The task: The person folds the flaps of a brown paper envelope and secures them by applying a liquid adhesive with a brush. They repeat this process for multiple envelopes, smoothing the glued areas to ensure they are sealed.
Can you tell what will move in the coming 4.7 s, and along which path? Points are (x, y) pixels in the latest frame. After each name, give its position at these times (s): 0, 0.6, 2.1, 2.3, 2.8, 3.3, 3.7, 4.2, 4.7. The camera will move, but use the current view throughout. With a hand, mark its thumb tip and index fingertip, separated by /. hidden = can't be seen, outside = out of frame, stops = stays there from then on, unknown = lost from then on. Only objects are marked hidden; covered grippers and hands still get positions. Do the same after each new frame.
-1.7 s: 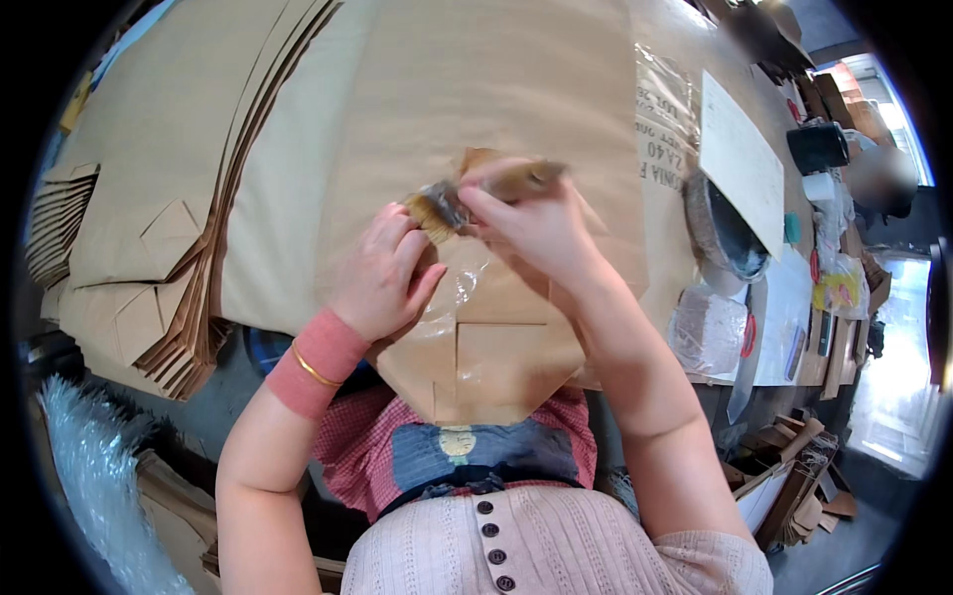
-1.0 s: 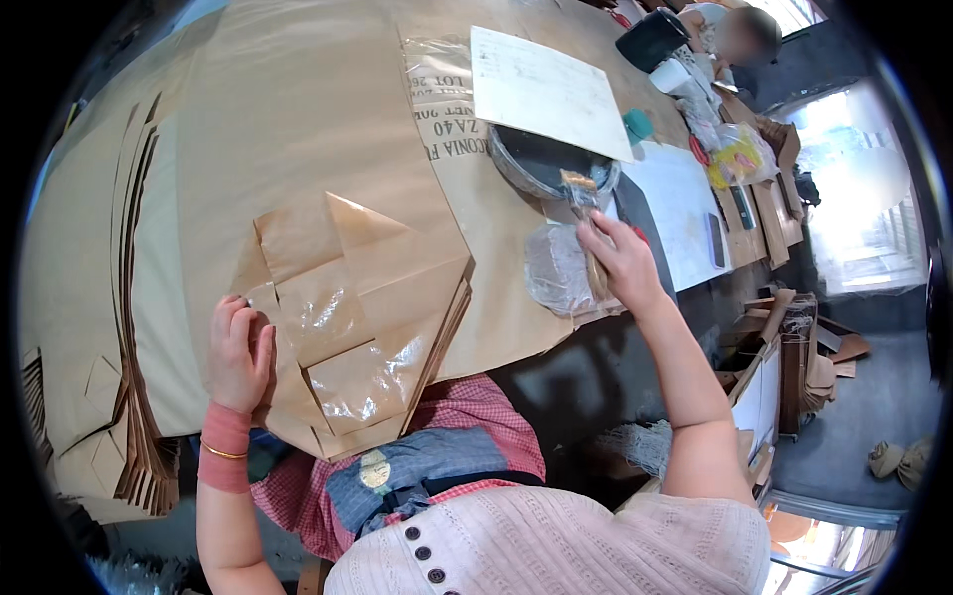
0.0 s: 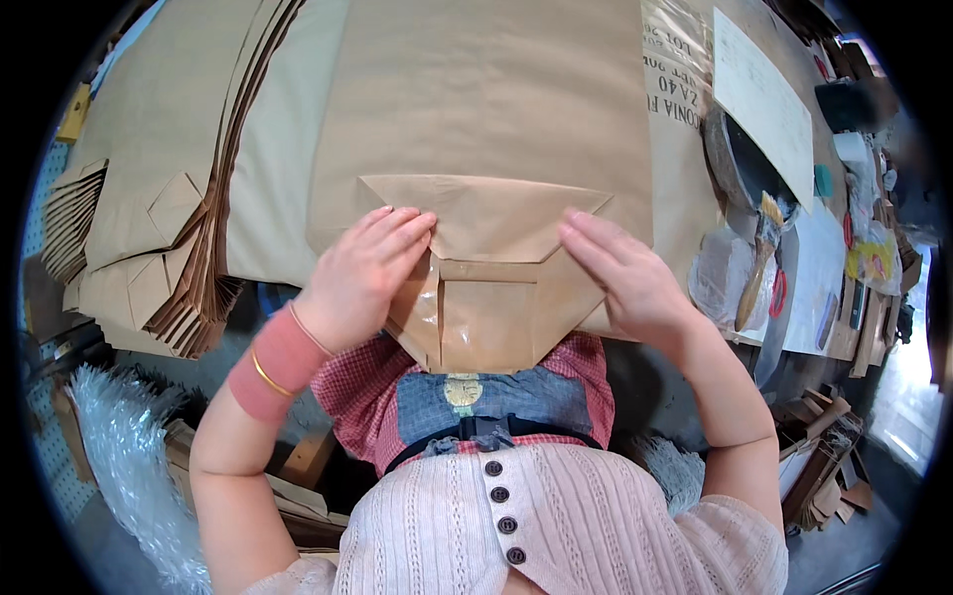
brown paper envelope: (484, 141) (494, 151) (478, 132) (480, 123) (479, 137) (490, 122) (476, 91) (161, 85) (178, 105)
left hand: (389, 271)/(425, 234) (396, 303)/(402, 281) (497, 290)/(501, 215) (472, 289)/(452, 198) (453, 287)/(403, 200) (462, 276)/(461, 194) (514, 244)/(518, 199) (123, 184)/(124, 161) (240, 224)/(238, 177)
right hand: (609, 284)/(576, 243) (571, 319)/(582, 296) (500, 275)/(519, 196) (503, 277)/(522, 199) (464, 271)/(438, 195) (479, 285)/(491, 196) (619, 248)/(646, 191) (555, 201)/(550, 184) (602, 214)/(612, 181)

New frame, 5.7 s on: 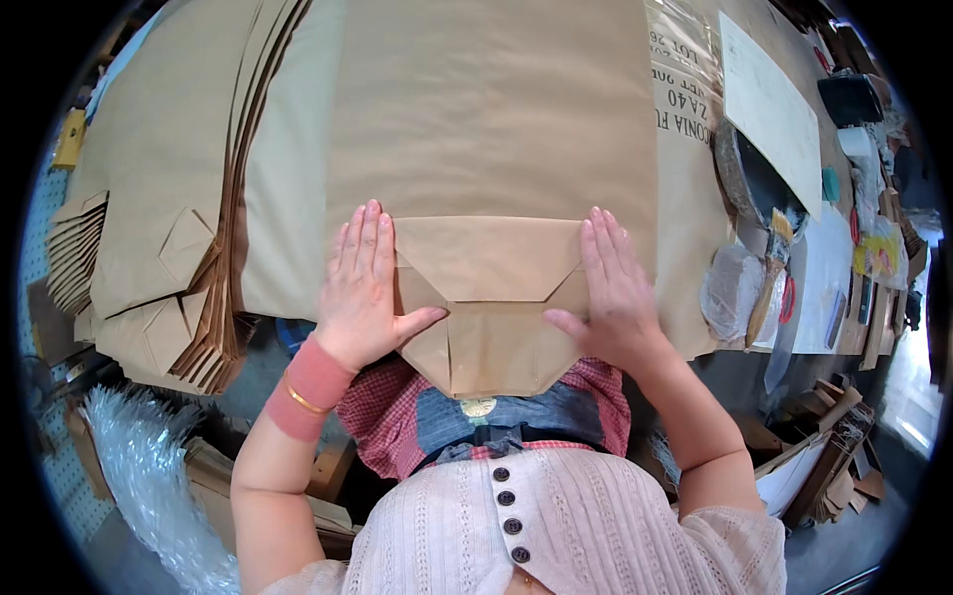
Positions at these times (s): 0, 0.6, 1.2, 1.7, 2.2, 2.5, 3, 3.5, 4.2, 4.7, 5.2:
brown paper envelope: (491, 156) (525, 155) (494, 160) (472, 163) (467, 157) (470, 155) (469, 153) (477, 142) (363, 116) (371, 136) (416, 161)
left hand: (418, 300)/(384, 209) (439, 205)/(418, 169) (410, 201)/(435, 181) (425, 209)/(435, 202) (426, 216)/(436, 204) (423, 220)/(436, 207) (423, 224)/(438, 210) (428, 219)/(449, 207) (503, 212)/(492, 194) (517, 207)/(507, 194) (461, 241)/(467, 221)
right hand: (561, 305)/(587, 221) (589, 217)/(589, 196) (438, 226)/(451, 232) (533, 254)/(522, 231) (512, 231)/(509, 206) (507, 228)/(509, 201) (507, 225)/(507, 199) (513, 220)/(511, 211) (519, 198)/(525, 192) (546, 177)/(559, 161) (487, 217)/(488, 216)

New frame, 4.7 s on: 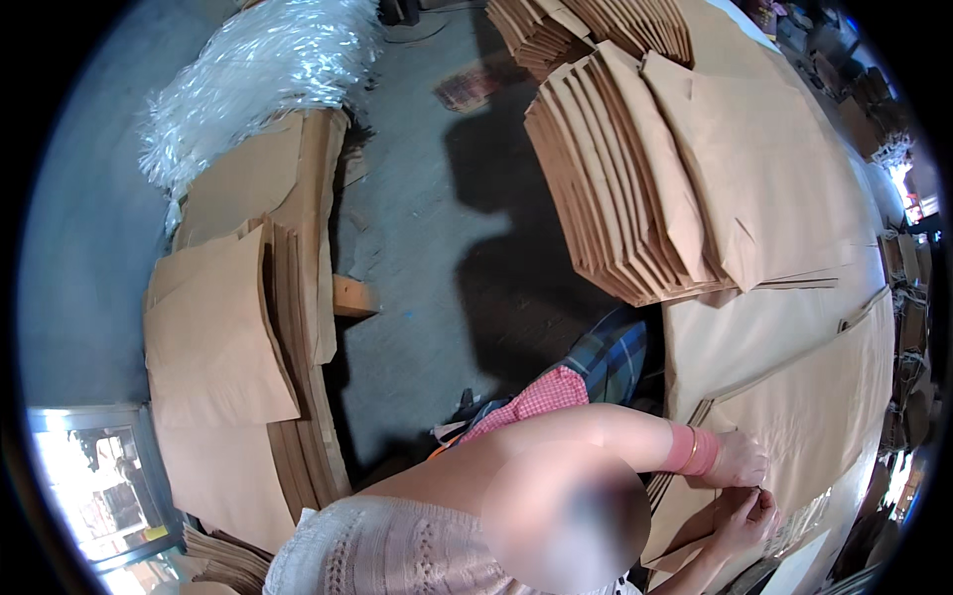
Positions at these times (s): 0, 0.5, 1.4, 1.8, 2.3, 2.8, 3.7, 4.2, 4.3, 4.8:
brown paper envelope: (797, 419) (782, 450) (780, 461) stops
left hand: (742, 483)/(751, 477) (738, 471)/(751, 473) (755, 449)/(761, 472) (754, 451)/(758, 471) (757, 455)/(759, 462) (757, 457)/(759, 464) stops

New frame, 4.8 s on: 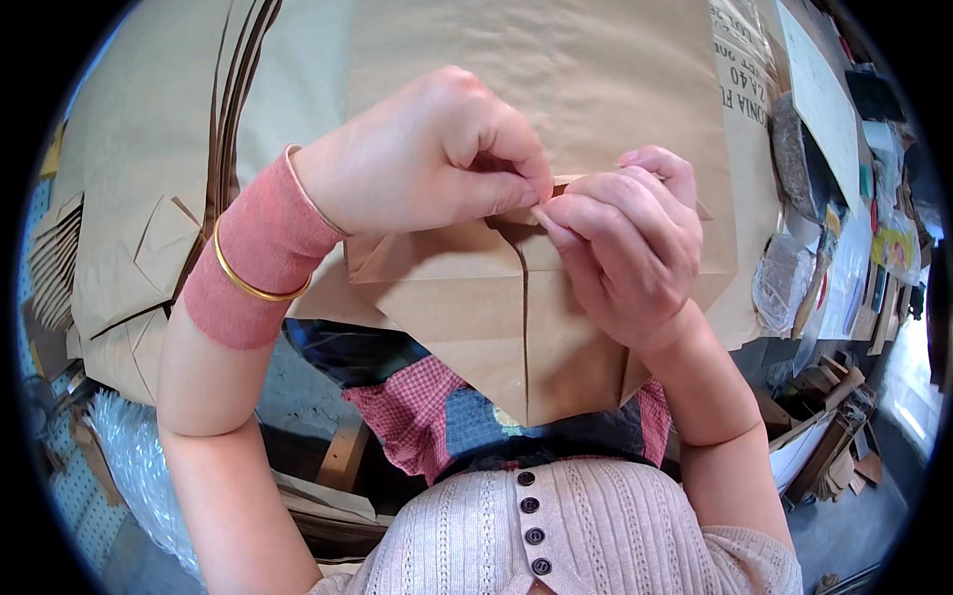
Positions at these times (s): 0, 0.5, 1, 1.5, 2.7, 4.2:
left hand: (518, 196)/(530, 195) (527, 197)/(528, 190) (530, 194)/(530, 191) (530, 190)/(527, 186) (507, 208)/(509, 193) (501, 191)/(505, 186)
right hand: (555, 216)/(557, 208) (556, 215)/(560, 203) (560, 234)/(560, 218) (559, 242)/(559, 223) (559, 253)/(563, 236) (550, 258)/(554, 233)

